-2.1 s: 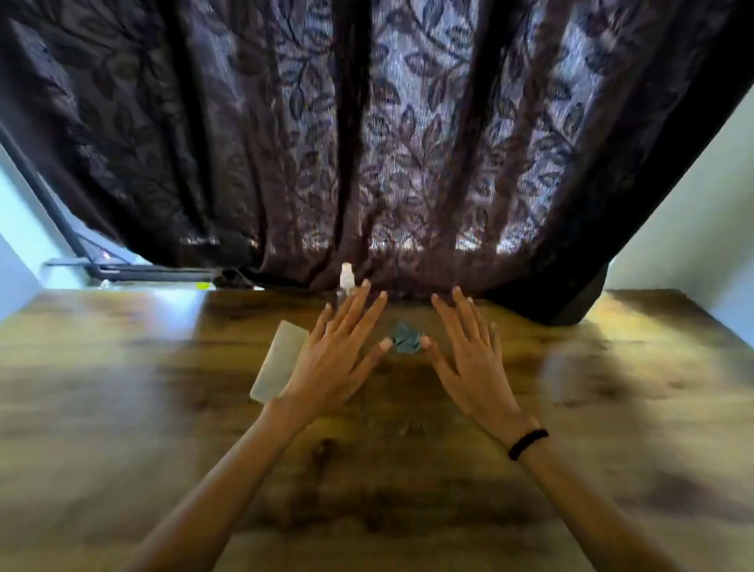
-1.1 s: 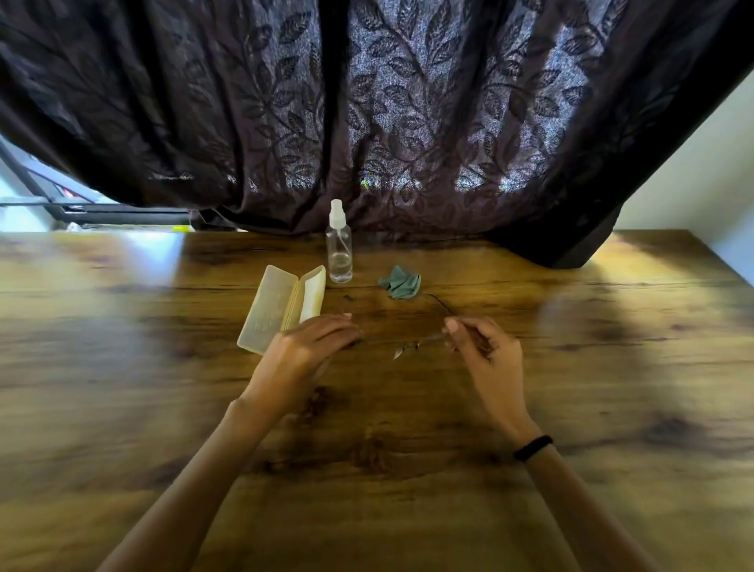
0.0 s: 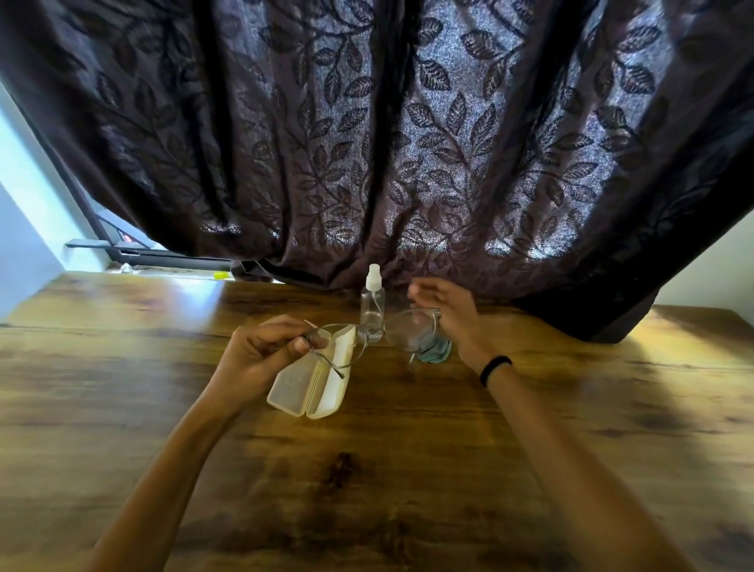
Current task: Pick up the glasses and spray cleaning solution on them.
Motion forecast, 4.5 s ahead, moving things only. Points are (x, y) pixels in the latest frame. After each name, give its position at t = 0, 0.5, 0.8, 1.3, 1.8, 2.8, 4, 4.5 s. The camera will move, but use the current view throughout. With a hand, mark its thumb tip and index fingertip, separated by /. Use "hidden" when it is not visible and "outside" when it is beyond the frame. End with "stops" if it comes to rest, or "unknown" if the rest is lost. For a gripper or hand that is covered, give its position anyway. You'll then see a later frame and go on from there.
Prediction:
clear-framed eyeglasses: (377, 331) (382, 326) (401, 322) (435, 323) (448, 322) (452, 327) (434, 309) (446, 326)
clear spray bottle with white nozzle: (372, 308) (381, 302) (486, 289) (509, 379) (460, 401) (554, 389) (531, 404) (531, 404)
left hand: (312, 338)/(326, 336) (318, 336)/(333, 334) (341, 330)/(351, 320) (383, 332)/(394, 318) (391, 332)/(400, 311) (389, 335)/(400, 319) (383, 320)/(395, 321) (420, 319)/(434, 304)
right hand: (408, 294)/(409, 285) (372, 304)/(380, 286) (477, 271)/(490, 243) (475, 345)/(487, 280) (414, 373)/(424, 325) (533, 358)/(589, 317) (509, 326)/(511, 319) (476, 334)/(471, 330)

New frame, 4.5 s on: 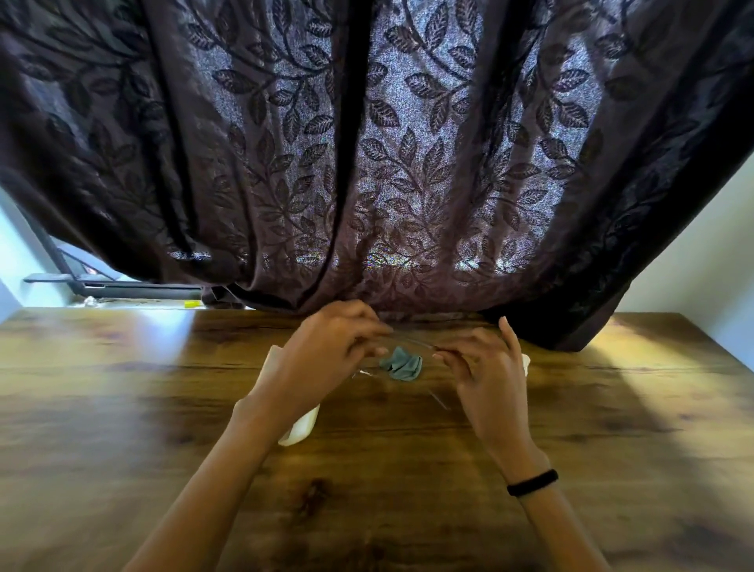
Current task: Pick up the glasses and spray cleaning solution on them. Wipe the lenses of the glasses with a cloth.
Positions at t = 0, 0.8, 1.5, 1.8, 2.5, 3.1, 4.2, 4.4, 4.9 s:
clear-framed eyeglasses: (406, 343) (375, 350) (381, 340) (385, 340) (385, 337) (383, 341) (369, 337) (363, 338) (356, 337)
clear spray bottle with white nozzle: (524, 366) (524, 366) (474, 391) (415, 398) (453, 386) (495, 391) stops
left hand: (383, 338)/(396, 323) (331, 341)/(330, 328) (337, 342)/(331, 332) (341, 346)/(336, 332) (342, 347)/(338, 332) (337, 347)/(334, 334) (330, 342)/(324, 329) (324, 344)/(318, 330) (316, 342)/(312, 330)
right hand: (440, 350)/(434, 346) (490, 359)/(508, 327) (453, 385)/(485, 334) (387, 386)/(398, 328) (427, 371)/(450, 320) (476, 371)/(523, 326) (412, 378)/(411, 360) (414, 361)/(412, 351) (412, 366)/(413, 372)

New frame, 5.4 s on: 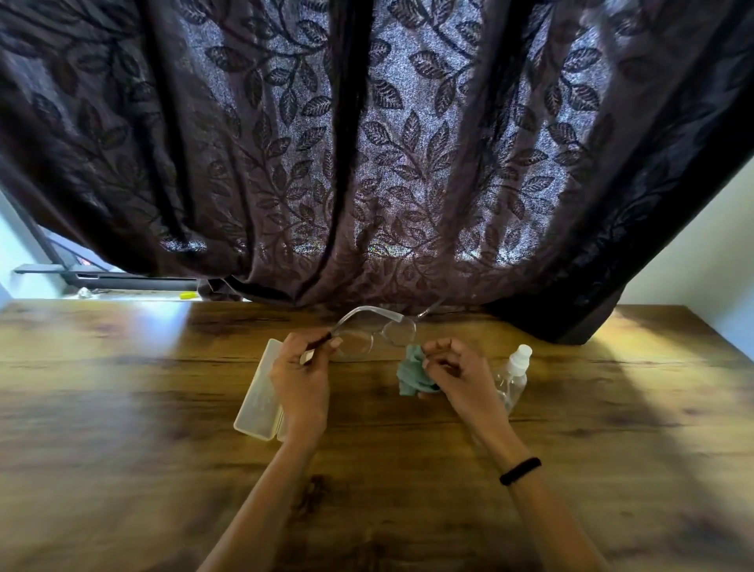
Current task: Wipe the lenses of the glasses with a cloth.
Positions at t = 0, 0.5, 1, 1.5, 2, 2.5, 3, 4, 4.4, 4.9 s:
clear-framed eyeglasses: (377, 333) (381, 326) (379, 333) (385, 328) (382, 326) (388, 327) (392, 327) (379, 325) stops
small teal cleaning cloth: (415, 373) (370, 342) (365, 351) (358, 349) (370, 345) (353, 353) (363, 339) (403, 339) (405, 331) (418, 326)
left hand: (335, 340)/(332, 327) (341, 341)/(339, 323) (330, 335)/(325, 317) (334, 334)/(330, 316) (335, 330)/(329, 312) (335, 338)/(336, 318) (343, 327)/(338, 306) (326, 324)/(320, 304) (334, 321)/(328, 301) (337, 323)/(327, 299)
right hand: (425, 358)/(420, 351) (376, 345)/(368, 325) (388, 366)/(357, 345) (366, 362)/(339, 329) (399, 367)/(370, 344) (375, 368)/(358, 339) (382, 374)/(354, 332) (403, 349)/(397, 316) (413, 347)/(402, 315) (432, 352)/(408, 318)

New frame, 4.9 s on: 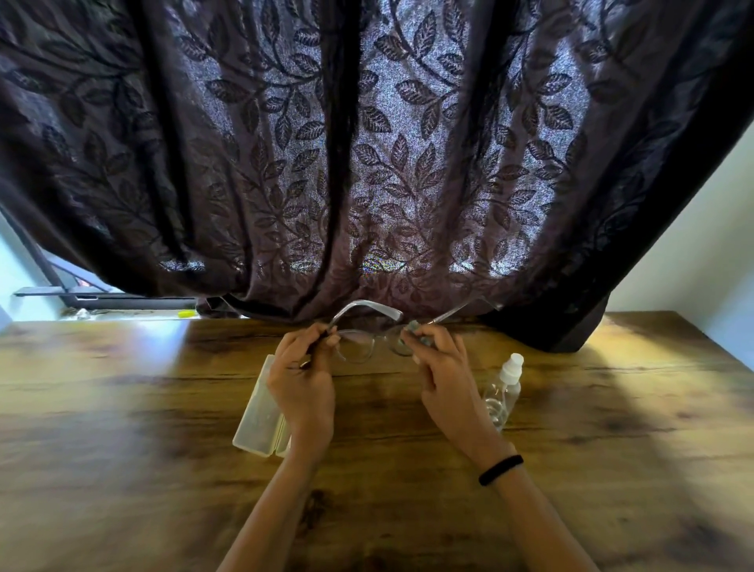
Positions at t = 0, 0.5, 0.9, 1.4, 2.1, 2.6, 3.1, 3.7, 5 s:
clear-framed eyeglasses: (379, 336) (377, 337) (376, 337) (374, 341) (370, 339) (369, 347) (368, 342) (380, 351) (397, 335)
small teal cleaning cloth: (411, 337) (423, 337) (410, 335) (406, 348) (415, 352) (401, 381) (424, 420) stops
left hand: (333, 336)/(323, 314) (330, 337)/(322, 318) (329, 337)/(318, 315) (330, 338)/(324, 318) (323, 339)/(319, 321) (326, 346)/(316, 327) (323, 342)/(316, 326) (327, 351)/(318, 331) (354, 340)/(366, 325)
right hand: (427, 363)/(402, 330) (438, 368)/(410, 327) (429, 362)/(400, 324) (421, 373)/(387, 342) (431, 366)/(408, 332) (407, 375)/(391, 348) (419, 427)/(412, 397) (436, 340)/(432, 335) (435, 352)/(428, 348)

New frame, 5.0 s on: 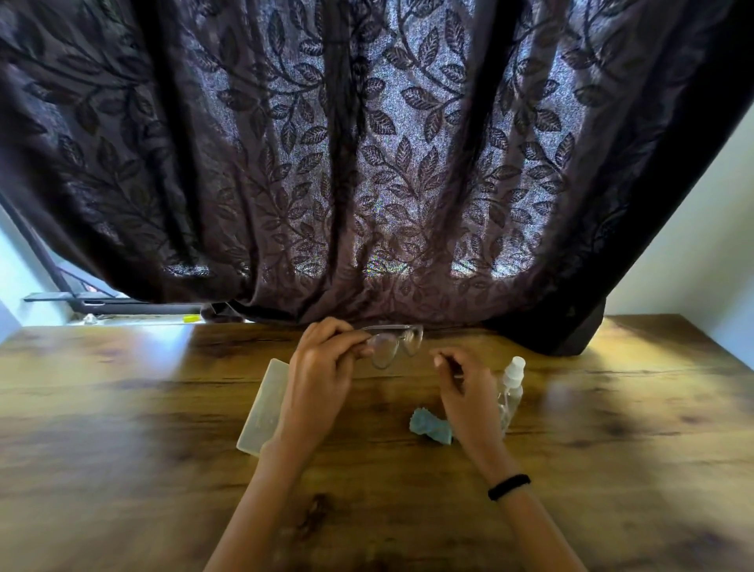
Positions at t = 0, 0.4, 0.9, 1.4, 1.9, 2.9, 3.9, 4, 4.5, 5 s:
clear-framed eyeglasses: (398, 339) (386, 317) (392, 331) (378, 336) (369, 328) (377, 333) (387, 331) (384, 329) (376, 329) (372, 340)
small teal cleaning cloth: (430, 426) (425, 423) (405, 332) (374, 356) (358, 351) (383, 356) (405, 318) (404, 316) (404, 318) (369, 335)
left hand: (356, 344)/(368, 329) (336, 341)/(339, 328) (358, 356)/(355, 351) (353, 364)/(353, 355) (343, 365)/(340, 349) (349, 362)/(349, 352) (357, 364)/(360, 355) (355, 361)/(360, 354) (348, 360)/(355, 354) (347, 366)/(349, 356)
right hand: (437, 356)/(430, 352) (421, 423)/(412, 408) (399, 331)/(397, 310) (401, 366)/(369, 342) (380, 373)/(348, 349) (407, 370)/(384, 352) (429, 323)/(403, 303) (428, 323)/(401, 302) (429, 325)/(401, 306) (389, 343)/(362, 326)

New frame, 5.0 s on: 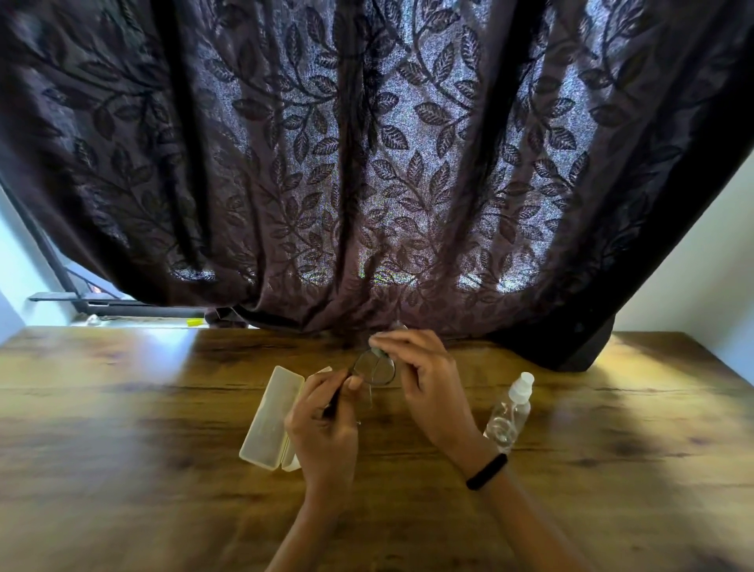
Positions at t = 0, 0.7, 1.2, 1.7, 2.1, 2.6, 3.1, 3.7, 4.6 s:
clear-framed eyeglasses: (382, 351) (377, 340) (370, 338) (385, 339) (384, 340) (396, 344) (385, 348) (384, 337) (382, 330)
small teal cleaning cloth: (379, 347) (375, 359) (367, 369) (424, 320) (397, 337) (420, 326) (392, 350) (424, 334) (420, 404)
left hand: (356, 377)/(358, 367) (346, 375)/(348, 363) (336, 371)/(337, 356) (348, 375)/(352, 367) (351, 378)/(352, 365) (361, 384)/(363, 370) (350, 381)/(350, 366) (331, 372)/(350, 373) (328, 366)/(345, 371)
right hand: (397, 354)/(371, 336) (402, 380)/(371, 355) (394, 393)/(361, 366) (433, 322)/(421, 303) (415, 358)/(390, 332) (439, 328)/(413, 311) (402, 355)/(384, 340) (415, 331)/(428, 325) (411, 390)/(421, 390)

